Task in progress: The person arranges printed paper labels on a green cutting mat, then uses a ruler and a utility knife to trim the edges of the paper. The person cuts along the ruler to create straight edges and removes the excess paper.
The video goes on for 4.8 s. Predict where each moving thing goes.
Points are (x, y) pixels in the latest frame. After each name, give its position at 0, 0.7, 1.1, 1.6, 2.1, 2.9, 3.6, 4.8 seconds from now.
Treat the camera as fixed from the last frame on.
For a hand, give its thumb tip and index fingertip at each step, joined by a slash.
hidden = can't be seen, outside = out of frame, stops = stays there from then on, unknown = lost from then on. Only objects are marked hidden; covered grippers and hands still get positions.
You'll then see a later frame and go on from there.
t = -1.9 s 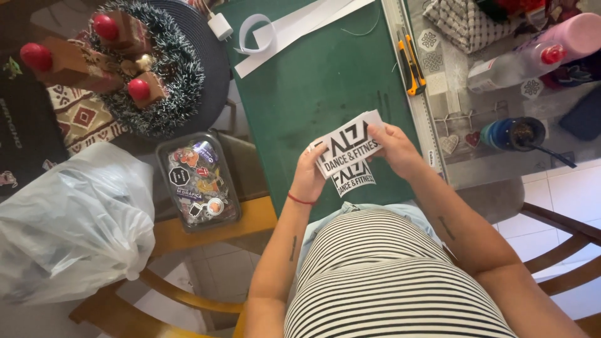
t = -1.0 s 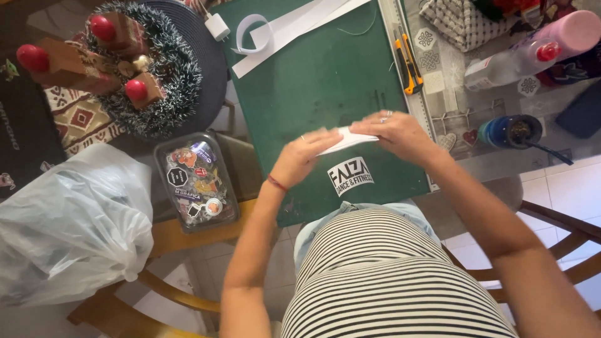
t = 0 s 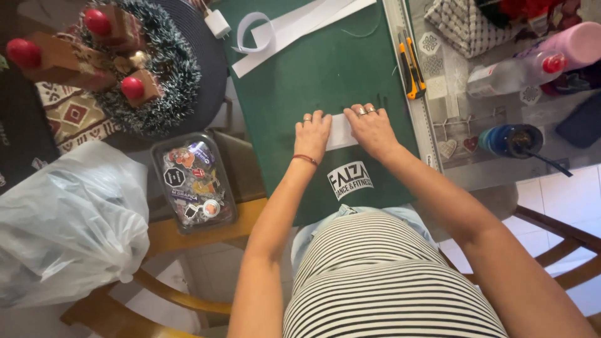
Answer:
black-and-white printed paper label: (338, 131) (340, 132) (340, 136) (338, 136) (336, 133) (334, 119) stops
orange and black utility knife: (410, 66) (410, 66) (410, 66) (410, 66) (410, 66) (410, 66) (390, 40) (362, 32)
long metal ruler: (414, 82) (414, 82) (414, 82) (414, 82) (414, 82) (414, 82) (414, 82) (419, 70)
left hand: (323, 122)/(329, 120) (322, 121)/(325, 123) (325, 130)/(326, 134) (315, 130)/(318, 134) (312, 131)/(315, 134) (328, 143)/(333, 134) (328, 147)/(333, 134) (327, 148)/(332, 134)
right hand: (355, 131)/(347, 113) (354, 132)/(352, 116) (353, 129)/(356, 127) (359, 127)/(358, 129) (359, 123)/(359, 125) (355, 137)/(348, 134) (395, 69)/(402, 42) (410, 77)/(432, 54)

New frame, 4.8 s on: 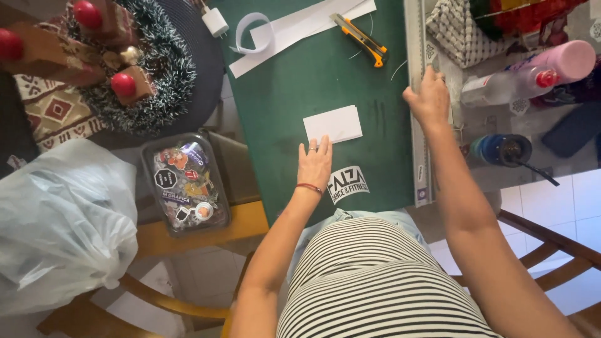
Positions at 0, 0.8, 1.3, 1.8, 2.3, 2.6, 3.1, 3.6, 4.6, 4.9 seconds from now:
black-and-white printed paper label: (347, 183) (347, 183) (347, 183) (347, 183) (347, 183) (347, 183) (346, 179) (336, 173) stops
orange and black utility knife: (362, 39) (362, 39) (362, 39) (362, 39) (362, 39) (362, 39) (369, 51) (377, 65) (383, 150) (376, 163)
long metal ruler: (417, 83) (321, 123) (343, 123) (345, 123) (346, 124) (341, 121) stops
left hand: (325, 155)/(330, 141) (325, 157)/(331, 141) (326, 157)/(330, 142) (321, 162)/(326, 146) (318, 165)/(324, 150) (345, 196)/(356, 185) (343, 191)/(360, 178) (335, 185)/(347, 174) (336, 183)/(352, 169) (338, 181)/(352, 167)
right hand: (409, 89)/(431, 67) (339, 127)/(322, 109) (345, 129)/(333, 117) (345, 131)/(330, 118) (343, 131)/(330, 110) (355, 92)/(345, 77) (376, 52)/(367, 45) (380, 78)/(379, 60) (389, 145)/(378, 151) (371, 172)/(384, 166)

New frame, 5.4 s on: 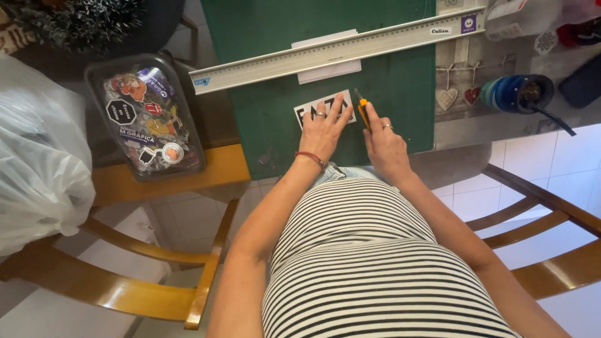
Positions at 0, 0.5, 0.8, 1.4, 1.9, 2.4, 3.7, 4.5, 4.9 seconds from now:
black-and-white printed paper label: (325, 112) (328, 110) (302, 110) (263, 120) (264, 117) (277, 58) outside outside outside
orange and black utility knife: (366, 115) (364, 116) (367, 107) (342, 87) (337, 56) (353, 54) outside outside outside
left hand: (334, 122)/(351, 107) (338, 117)/(352, 106) (318, 117)/(324, 105) (277, 120)/(270, 101) (269, 120)/(257, 92) (276, 45)/(283, 33) outside (324, 2)/outside (324, 2)/outside
right hand: (368, 133)/(367, 104) (365, 132)/(364, 103) (369, 124)/(373, 94) (346, 101)/(349, 81) (341, 69)/(343, 49) (344, 65)/(352, 60) (355, 23)/outside (336, 0)/outside (336, 4)/outside

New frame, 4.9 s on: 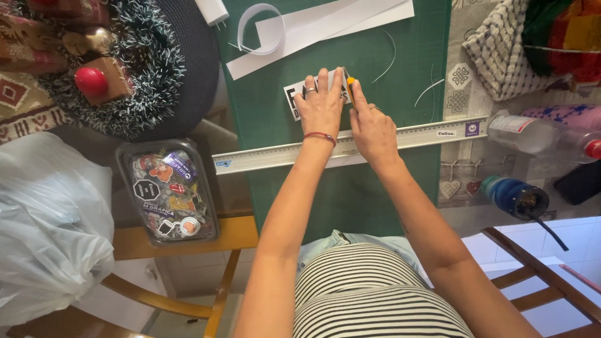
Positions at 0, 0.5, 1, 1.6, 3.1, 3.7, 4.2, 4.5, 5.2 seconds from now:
black-and-white printed paper label: (317, 95) (317, 94) (320, 99) (320, 97) (337, 90) (326, 92) (333, 89) stops
orange and black utility knife: (354, 95) (373, 134) (366, 154) (388, 143) (419, 158) (375, 149) (359, 155) (357, 158) (358, 159)
long metal ruler: (351, 146) (351, 146) (353, 146) (323, 113) (400, 135) (345, 111) (349, 101) (345, 98) (351, 99)
left hand: (342, 101)/(340, 71) (339, 100)/(338, 70) (317, 97)/(329, 80) (322, 205)/(321, 201) (346, 114)/(351, 95) (320, 106)/(325, 88) (345, 105)/(340, 80) (342, 105)/(351, 86) (356, 113)/(359, 90)
right hand: (353, 112)/(354, 83) (380, 141)/(382, 131) (387, 158)/(372, 132) (387, 153)/(394, 118) (403, 170)/(412, 169) (357, 165)/(359, 158) (353, 162)/(361, 143) (351, 165)/(361, 154) (358, 170)/(365, 148)

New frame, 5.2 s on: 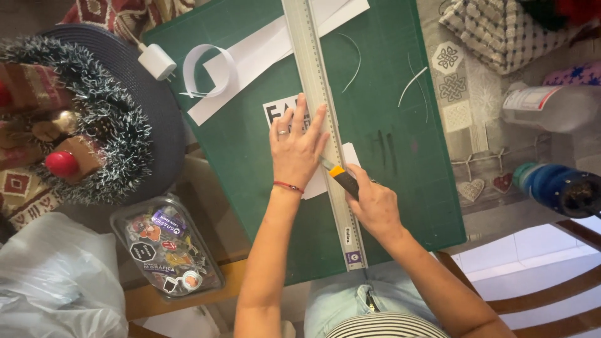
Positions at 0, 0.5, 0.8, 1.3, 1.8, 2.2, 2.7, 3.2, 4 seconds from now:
black-and-white printed paper label: (321, 176) (321, 176) (321, 176) (321, 176) (321, 176) (310, 173) (322, 177) (295, 189) (267, 194)
black-and-white printed paper label: (299, 114) (300, 114) (299, 113) (304, 121) (304, 115) (307, 131) (307, 131) (307, 131) (301, 126)
orange and black utility knife: (347, 181) (346, 179) (362, 159) (354, 120) (347, 107) (348, 163) (345, 159) (345, 160) (355, 164)
left hand: (328, 133)/(324, 107) (326, 131)/(327, 103) (326, 133)/(326, 103) (325, 130)/(329, 103) (326, 132)/(325, 101) (319, 192)/(316, 178) (315, 186)/(299, 172) (280, 206)/(266, 191) (333, 152)/(310, 121)
right hand: (350, 193)/(351, 168) (348, 190)/(349, 168) (358, 178)/(363, 148) (352, 140)/(360, 110) (342, 119)/(351, 115) (343, 170)/(353, 161) (344, 168)/(355, 162) (342, 169)/(355, 159) (359, 171)/(362, 160)

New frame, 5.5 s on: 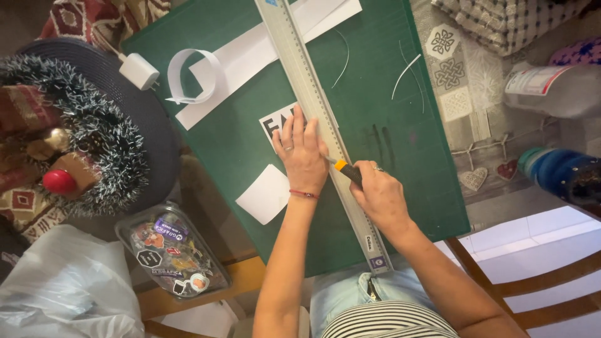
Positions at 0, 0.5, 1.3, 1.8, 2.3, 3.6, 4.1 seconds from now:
orange and black utility knife: (350, 172) (353, 170) (352, 171) (354, 170) (355, 129) (346, 132) (355, 155)
left hand: (318, 137)/(314, 118) (320, 137)/(320, 112) (321, 136)/(321, 113) (320, 133)/(322, 112) (332, 137)/(323, 110) stops
right hand: (355, 182)/(358, 171) (356, 180)/(358, 167) (357, 181)/(357, 168) (357, 180)/(357, 167) (357, 145)/(355, 111) (354, 148)/(345, 119) (362, 170)/(353, 141)

